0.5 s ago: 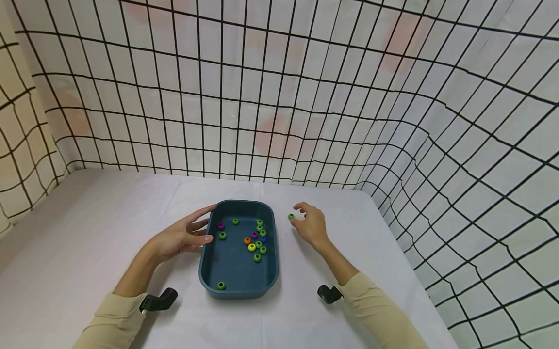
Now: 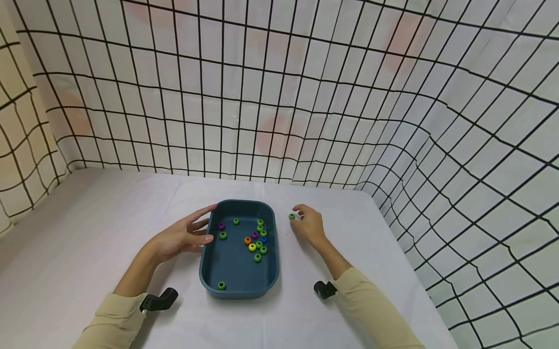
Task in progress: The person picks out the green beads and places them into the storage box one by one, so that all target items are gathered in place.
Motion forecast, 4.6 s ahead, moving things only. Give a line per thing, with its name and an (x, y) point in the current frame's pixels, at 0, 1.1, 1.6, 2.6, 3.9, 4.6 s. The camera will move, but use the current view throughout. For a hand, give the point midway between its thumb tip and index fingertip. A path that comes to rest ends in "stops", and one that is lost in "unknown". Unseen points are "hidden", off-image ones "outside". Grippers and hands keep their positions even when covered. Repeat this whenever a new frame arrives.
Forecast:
green bead: (292, 216) (292, 215) (292, 213) (276, 208) (260, 224) (254, 240)
right hand: (297, 215) (295, 215) (295, 215) (277, 210) (264, 225) (264, 224)

